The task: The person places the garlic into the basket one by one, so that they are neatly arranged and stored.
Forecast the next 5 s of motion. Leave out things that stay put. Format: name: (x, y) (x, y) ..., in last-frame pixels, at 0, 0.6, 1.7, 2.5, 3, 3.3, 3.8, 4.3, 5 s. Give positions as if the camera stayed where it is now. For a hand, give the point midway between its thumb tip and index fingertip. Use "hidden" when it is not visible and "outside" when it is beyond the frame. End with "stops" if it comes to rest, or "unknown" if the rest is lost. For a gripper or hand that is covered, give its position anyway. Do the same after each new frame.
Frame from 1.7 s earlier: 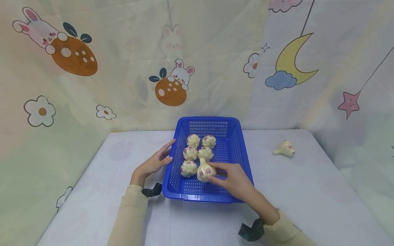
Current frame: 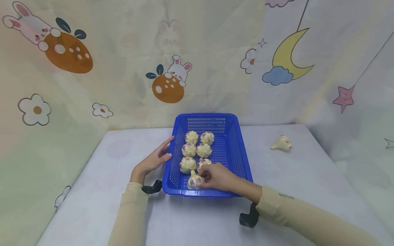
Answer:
white garlic bulb with purple marks: (196, 181) (187, 178) (186, 183) stops
right hand: (200, 185) (194, 181) (187, 182) (187, 182) (196, 176) (213, 162) (268, 131) (282, 140) (287, 144)

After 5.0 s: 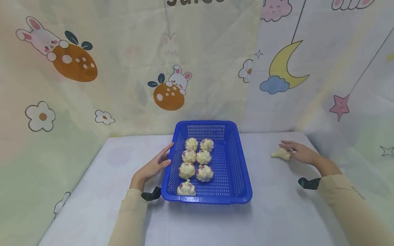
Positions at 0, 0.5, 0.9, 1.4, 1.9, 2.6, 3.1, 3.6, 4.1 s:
white garlic bulb with purple marks: (283, 154) (282, 156) (282, 158) (278, 160) (275, 163) (269, 167) (261, 171) (259, 172) (261, 163)
right hand: (285, 150) (284, 153) (282, 156) (278, 158) (278, 162) (272, 166) (264, 171) (262, 172) (264, 164)

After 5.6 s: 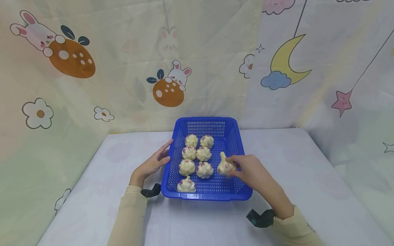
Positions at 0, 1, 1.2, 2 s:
white garlic bulb with purple marks: (226, 167) (211, 184) stops
right hand: (229, 169) (215, 188) stops

